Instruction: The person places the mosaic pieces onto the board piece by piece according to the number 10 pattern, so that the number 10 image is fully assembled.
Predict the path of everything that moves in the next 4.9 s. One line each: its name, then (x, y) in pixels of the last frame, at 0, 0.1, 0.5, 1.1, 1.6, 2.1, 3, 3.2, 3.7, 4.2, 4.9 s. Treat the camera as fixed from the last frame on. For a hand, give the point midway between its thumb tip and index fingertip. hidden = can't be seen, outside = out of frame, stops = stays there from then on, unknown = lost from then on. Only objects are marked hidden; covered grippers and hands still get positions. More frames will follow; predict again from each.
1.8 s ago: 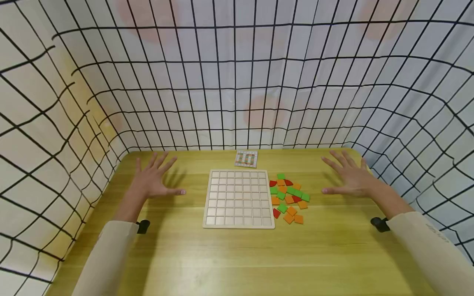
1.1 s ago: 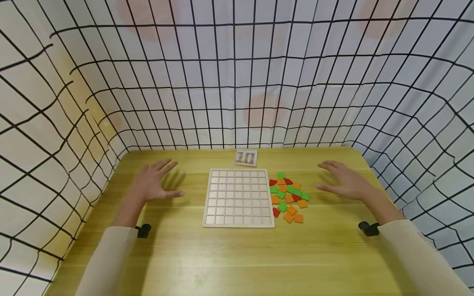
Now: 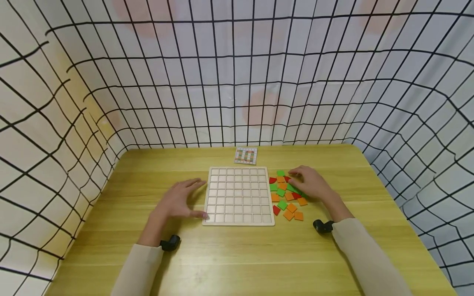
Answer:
red quarter-circle tile: (287, 178) (287, 178) (288, 177) (288, 176) (288, 176) (280, 175) (257, 177) stops
right hand: (292, 177) (291, 177) (290, 177) (290, 177) (290, 176) (282, 176) (259, 178) (257, 177) (256, 177) (257, 177) (285, 173)

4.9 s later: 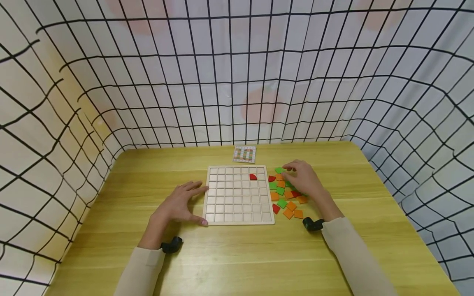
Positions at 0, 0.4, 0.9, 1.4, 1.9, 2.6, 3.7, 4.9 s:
orange square tile: (296, 179) (296, 179) (300, 178) (300, 177) (298, 175) (271, 172) (247, 177) (245, 177)
right hand: (284, 172) (296, 175) (303, 176) (304, 179) (301, 176) (273, 173) (250, 177) (256, 175)

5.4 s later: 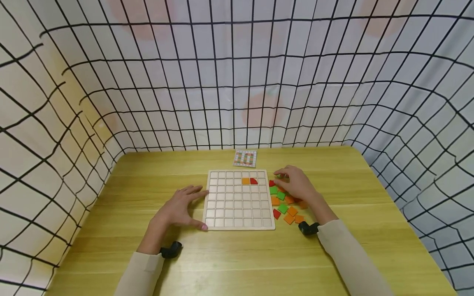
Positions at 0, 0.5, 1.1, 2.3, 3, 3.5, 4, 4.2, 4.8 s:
red quarter-circle tile: (272, 183) (272, 183) (274, 184) (275, 183) (274, 183) (269, 181) (253, 179) (247, 179) (238, 181)
right hand: (276, 178) (275, 182) (280, 185) (279, 182) (277, 183) (273, 181) (257, 180) (250, 179) (241, 181)

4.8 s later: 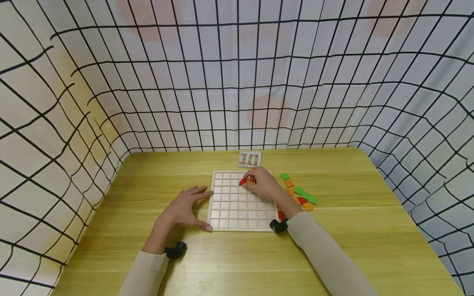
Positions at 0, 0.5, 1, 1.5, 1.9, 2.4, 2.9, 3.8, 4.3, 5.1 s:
green square tile: (313, 200) (313, 200) (313, 200) (313, 200) (313, 200) (313, 200) (313, 200) (317, 198) (317, 198) (294, 188)
right hand: (246, 182) (246, 183) (248, 181) (263, 181) (281, 182) (298, 185) (314, 189) (319, 199) (320, 199) (296, 190)

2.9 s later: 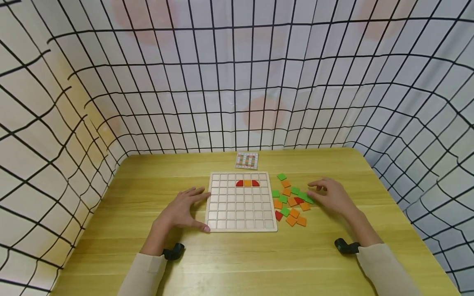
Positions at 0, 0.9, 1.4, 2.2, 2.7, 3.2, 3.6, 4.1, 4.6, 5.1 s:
green square tile: (309, 200) (313, 198) (313, 198) (290, 188) (264, 187) (257, 189) stops
right hand: (310, 189) (316, 199) (316, 198) (293, 190) (268, 189) (261, 190) (260, 190) (263, 189) (279, 186) (298, 187)

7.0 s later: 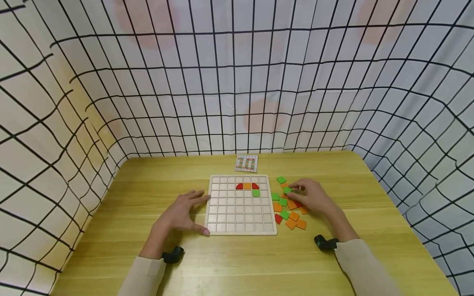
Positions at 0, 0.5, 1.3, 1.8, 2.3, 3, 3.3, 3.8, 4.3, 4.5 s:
green square tile: (287, 190) (261, 188) (241, 192) stops
right hand: (290, 192) (266, 189) (245, 192) (243, 193) (243, 193) (254, 189) (272, 188) (296, 197) (309, 205) (313, 204)

